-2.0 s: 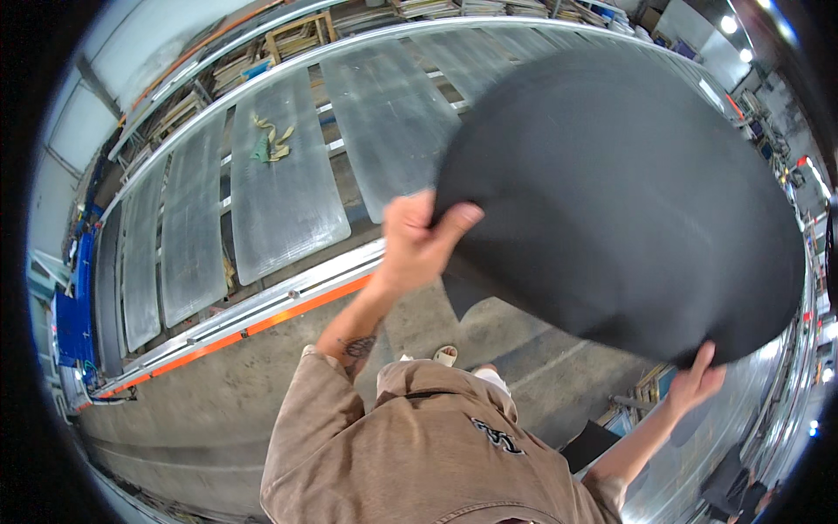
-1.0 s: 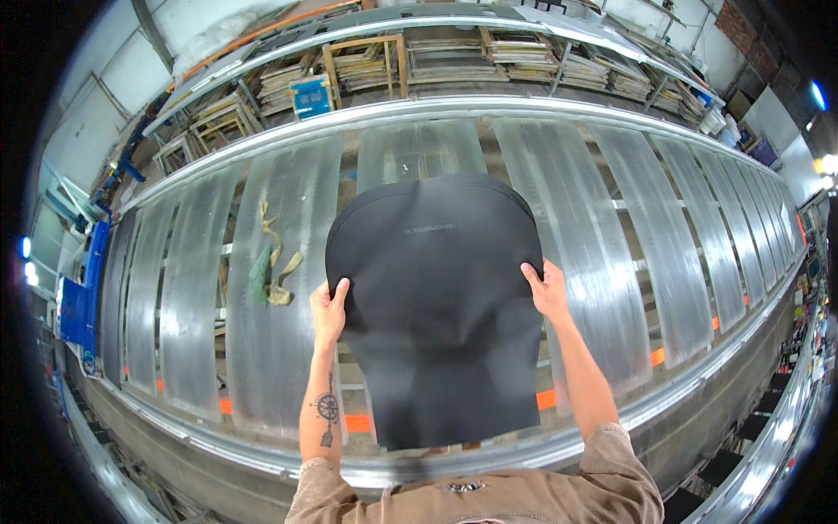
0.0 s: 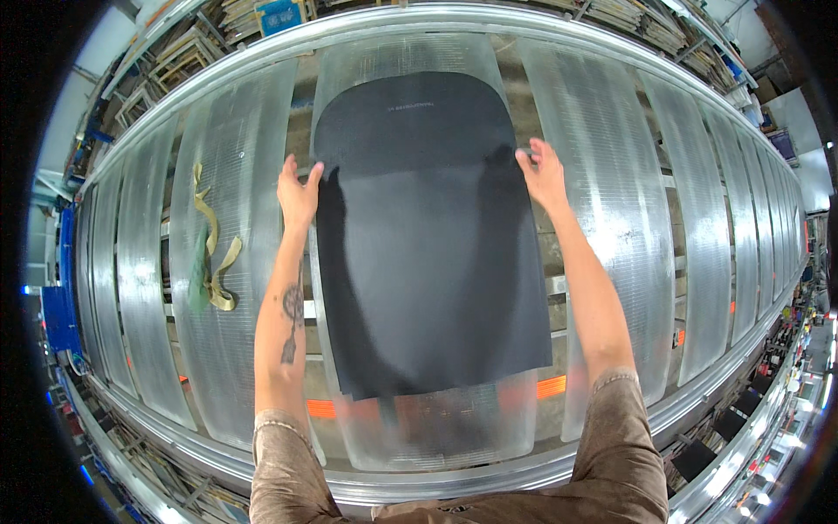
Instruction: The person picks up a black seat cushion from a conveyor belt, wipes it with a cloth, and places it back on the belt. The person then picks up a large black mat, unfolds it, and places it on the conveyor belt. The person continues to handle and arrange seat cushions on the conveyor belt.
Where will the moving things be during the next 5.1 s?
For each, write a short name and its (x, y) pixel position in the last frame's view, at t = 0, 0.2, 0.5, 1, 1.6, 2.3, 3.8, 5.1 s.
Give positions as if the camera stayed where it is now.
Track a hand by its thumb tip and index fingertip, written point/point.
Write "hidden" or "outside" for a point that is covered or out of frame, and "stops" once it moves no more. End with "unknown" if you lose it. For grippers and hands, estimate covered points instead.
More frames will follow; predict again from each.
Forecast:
stack of black mats: (426, 229) (428, 237) (428, 237) (430, 246) (429, 243) (436, 245) (430, 258) (435, 280)
left hand: (319, 167)/(295, 157) (332, 278)/(309, 259) (361, 380)/(324, 369) (363, 382)/(332, 366) (352, 323)/(326, 319) (340, 326)/(345, 316) (341, 373)/(340, 376) (351, 385)/(352, 391)
right hand: (520, 155)/(533, 144) (528, 263)/(549, 239) (521, 354)/(546, 337) (529, 348)/(545, 333) (526, 292)/(536, 279) (541, 292)/(536, 289) (542, 354)/(548, 351) (536, 361)/(544, 361)

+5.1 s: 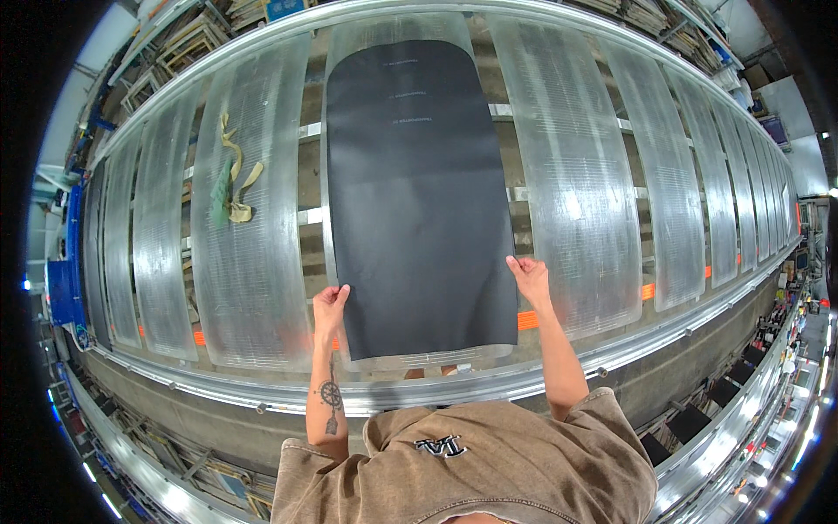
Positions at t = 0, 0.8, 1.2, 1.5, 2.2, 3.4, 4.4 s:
left hand: (346, 288)/(347, 295) (339, 269)/(339, 280) (331, 265)/(329, 265) (335, 264)/(332, 268) (350, 275)/(339, 283) (348, 278)/(354, 279) (348, 269)/(354, 269)
right hand: (509, 262)/(518, 266) (515, 235)/(517, 237) (510, 230)/(514, 224) (511, 227)/(514, 226) (506, 225)/(512, 218) (504, 258)/(499, 259) (505, 259)/(526, 242)

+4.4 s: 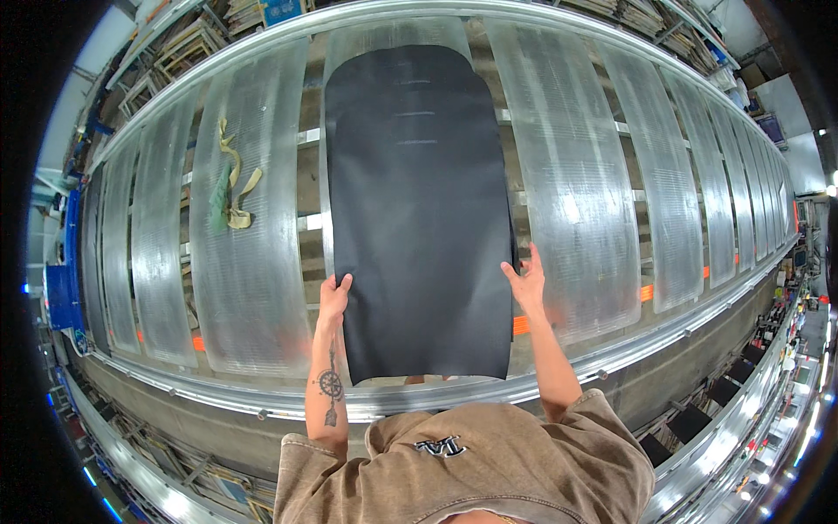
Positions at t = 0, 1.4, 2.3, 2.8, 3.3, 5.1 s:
stack of black mats: (420, 212) (423, 206) (420, 206) (418, 205) (418, 208) (426, 229)
left hand: (348, 274)/(354, 274) (351, 254)/(345, 255) (355, 262)/(350, 253) (345, 254)/(341, 259) (343, 250)/(335, 254) (368, 293)/(352, 274)
right hand: (505, 264)/(526, 247) (506, 242)/(515, 248) (502, 242)/(506, 233) (504, 236)/(513, 231) (503, 230)/(514, 231) (511, 264)/(514, 269)

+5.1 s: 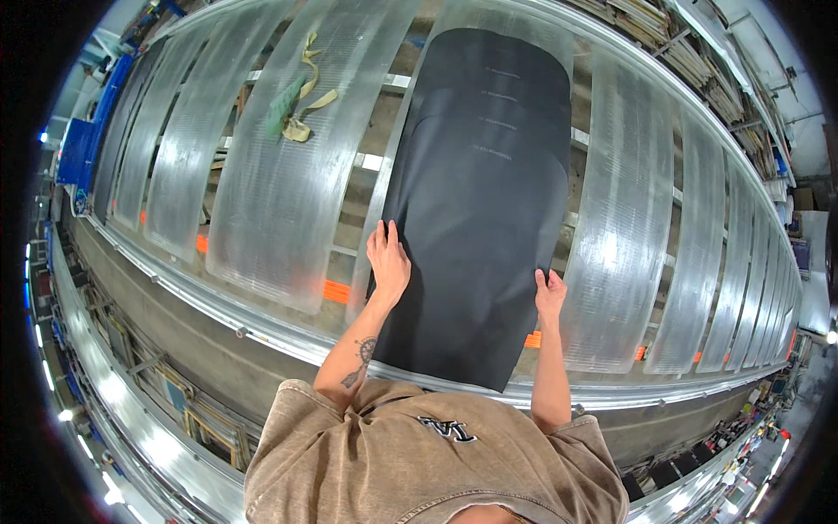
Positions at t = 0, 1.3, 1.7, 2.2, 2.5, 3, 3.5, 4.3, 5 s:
left hand: (399, 246)/(391, 222) (398, 230)/(399, 217) (388, 226)/(387, 217) (383, 216)/(388, 208) (379, 231)/(385, 226) (381, 226)/(385, 231) (376, 243)/(377, 243) (379, 241)/(368, 236) (380, 237)/(370, 232)
right hand: (539, 270)/(539, 276) (538, 276)/(547, 255) (520, 274)/(527, 252) (539, 256)/(546, 250) (537, 273)/(537, 266) (538, 266)/(539, 264) (535, 284)/(536, 284) stops

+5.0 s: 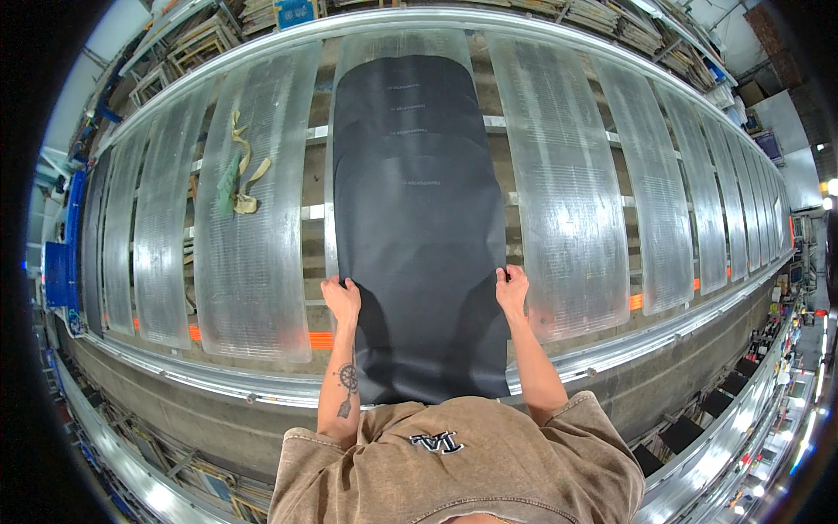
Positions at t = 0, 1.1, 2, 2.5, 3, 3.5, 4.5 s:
left hand: (346, 280)/(337, 279) (359, 284)/(344, 273) (361, 284)/(346, 268) (353, 268)/(345, 262) (347, 276)/(339, 269) (355, 260)/(346, 248) (347, 252)/(348, 257)
right hand: (500, 269)/(505, 269) (498, 273)/(502, 261) (498, 272)/(507, 257) (500, 257)/(506, 254) (499, 263)/(506, 256) (504, 257)/(510, 251) (504, 255)/(508, 250)

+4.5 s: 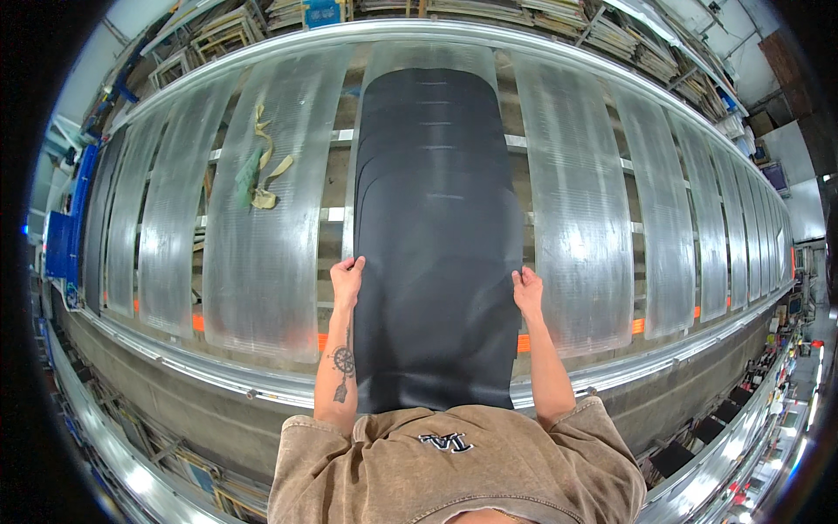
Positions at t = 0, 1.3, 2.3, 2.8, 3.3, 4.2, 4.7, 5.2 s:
stack of black mats: (439, 236) (435, 235) (428, 234) (433, 230) (434, 229) (439, 213) (434, 156) (429, 172)
left hand: (361, 258)/(361, 264) (364, 260)/(346, 257) (365, 247)/(347, 250) (365, 244)/(351, 242) (361, 242)/(352, 240) (365, 201)/(368, 197) (366, 135)/(370, 136) (365, 158)/(367, 161)
right hand: (513, 271)/(517, 267) (504, 263)/(511, 266) (496, 234)/(497, 232) (499, 229)/(497, 224) (497, 232)/(497, 231) (504, 206)/(502, 197) (493, 140)/(494, 135) (493, 159)/(495, 160)

